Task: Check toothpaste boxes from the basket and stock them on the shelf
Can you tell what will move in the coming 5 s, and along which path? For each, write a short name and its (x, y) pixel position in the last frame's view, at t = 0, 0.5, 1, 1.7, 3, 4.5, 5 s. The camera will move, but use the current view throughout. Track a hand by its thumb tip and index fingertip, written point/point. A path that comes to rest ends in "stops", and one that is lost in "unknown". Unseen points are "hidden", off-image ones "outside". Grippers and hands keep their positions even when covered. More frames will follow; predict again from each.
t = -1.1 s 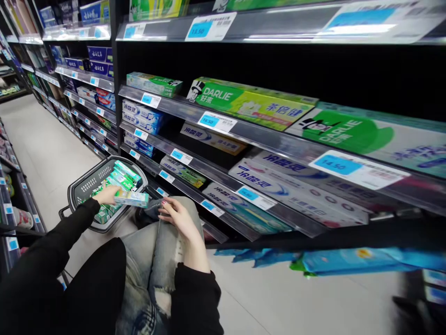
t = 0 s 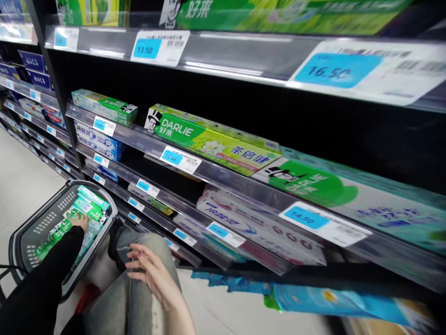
green and white toothpaste box: (86, 217) (79, 233) (79, 233) (79, 233) (79, 233) hidden hidden
blue and white toothpaste box: (96, 136) (93, 136) (84, 146) outside outside outside outside
left hand: (91, 221)/(90, 214) (114, 153)/(108, 134) (91, 163)/(98, 153) outside outside unknown
right hand: (137, 251)/(130, 247) (136, 255)/(130, 249) (135, 257)/(130, 250) (172, 295)/(128, 292) unknown

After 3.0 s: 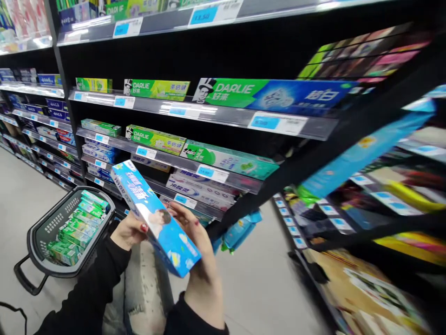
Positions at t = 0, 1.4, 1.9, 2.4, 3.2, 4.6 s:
blue and white toothpaste box: (155, 217) (150, 220) (150, 220) (151, 220) (153, 203) (154, 197)
right hand: (192, 216)/(170, 204) (179, 250)/(193, 216) (182, 252)/(194, 217) (183, 253)/(194, 216) (199, 211)/(191, 206) (193, 216)/(191, 208)

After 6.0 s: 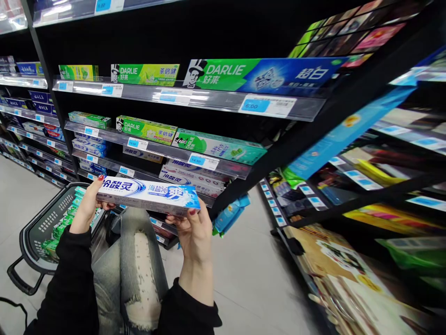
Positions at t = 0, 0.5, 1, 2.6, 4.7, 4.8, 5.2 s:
blue and white toothpaste box: (148, 195) (151, 198) (151, 197) (124, 206) (150, 209) (150, 208) (153, 194)
left hand: (104, 175)/(112, 183) (103, 176)/(117, 184) (104, 175)/(114, 191) (93, 174)/(116, 186) (166, 215)/(139, 201) (165, 215)/(138, 204) (126, 185)/(115, 197)
right hand: (190, 205)/(187, 193) (201, 200)/(185, 205) (200, 201)/(186, 208) (118, 231)/(149, 216) unknown

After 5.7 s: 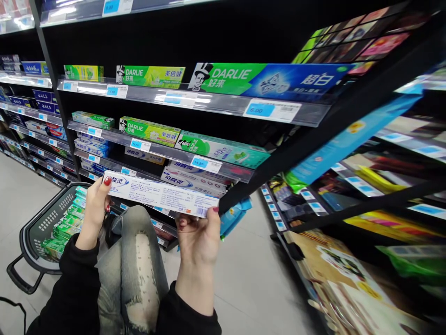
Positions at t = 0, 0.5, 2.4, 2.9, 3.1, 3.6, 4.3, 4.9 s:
blue and white toothpaste box: (160, 195) (155, 193) hidden (79, 214) stops
blue and white toothpaste box: (93, 148) (93, 148) (93, 148) (93, 148) (93, 148) (96, 142) (94, 146) (146, 178)
right hand: (211, 201)/(200, 199) (203, 201)/(192, 202) (130, 215)/(130, 216) (131, 212)/(131, 215) (131, 211)/(131, 214) (132, 211)/(130, 213) (130, 211)/(129, 213) (174, 201)/(170, 195)

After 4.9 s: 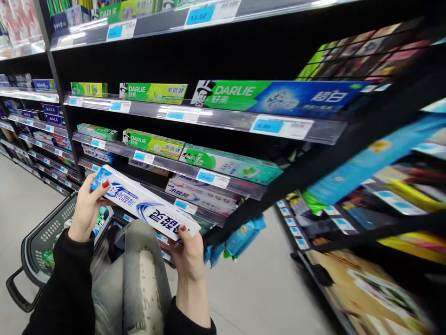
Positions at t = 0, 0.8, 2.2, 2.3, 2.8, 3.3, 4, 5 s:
blue and white toothpaste box: (145, 205) (144, 242) (177, 222) (177, 222) (180, 225) (179, 224) (179, 223) (173, 222)
left hand: (110, 183)/(103, 178) (134, 255)/(146, 240) (133, 233)/(132, 195) (135, 233)/(132, 195) (137, 233)/(131, 198) (139, 234)/(132, 199) (135, 232)/(129, 198) (128, 228)/(125, 196)
right hand: (177, 221)/(173, 212) (192, 228)/(176, 215) (227, 232)/(225, 226) (228, 232)/(225, 227) (232, 234)/(231, 232) (229, 233)/(228, 227) (235, 237)/(230, 232) (241, 242)/(232, 231)

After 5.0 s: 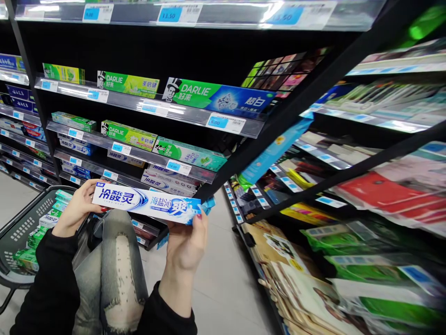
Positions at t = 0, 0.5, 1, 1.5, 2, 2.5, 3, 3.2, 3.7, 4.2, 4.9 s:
blue and white toothpaste box: (146, 203) (147, 203) (146, 204) (145, 202) (144, 201) (142, 202) (121, 204) (139, 209) (148, 210) (144, 247) (117, 201)
left hand: (107, 211)/(104, 182) (107, 211)/(104, 182) (107, 211)/(104, 182) (107, 211)/(103, 183) (108, 212)/(104, 183) (109, 210)/(101, 180) (138, 219)/(135, 203) (121, 210)/(127, 195) (115, 207)/(124, 191) (128, 260)/(144, 235) (113, 208)/(121, 181)
right hand: (196, 211)/(191, 205) (197, 211)/(192, 205) (185, 208)/(190, 204) (182, 205)/(187, 205) (187, 207)/(186, 207) (172, 205)/(178, 203) (139, 200)/(134, 203) (164, 204)/(148, 197) (170, 206)/(169, 205) (165, 205)/(167, 205) (159, 220)/(154, 196)

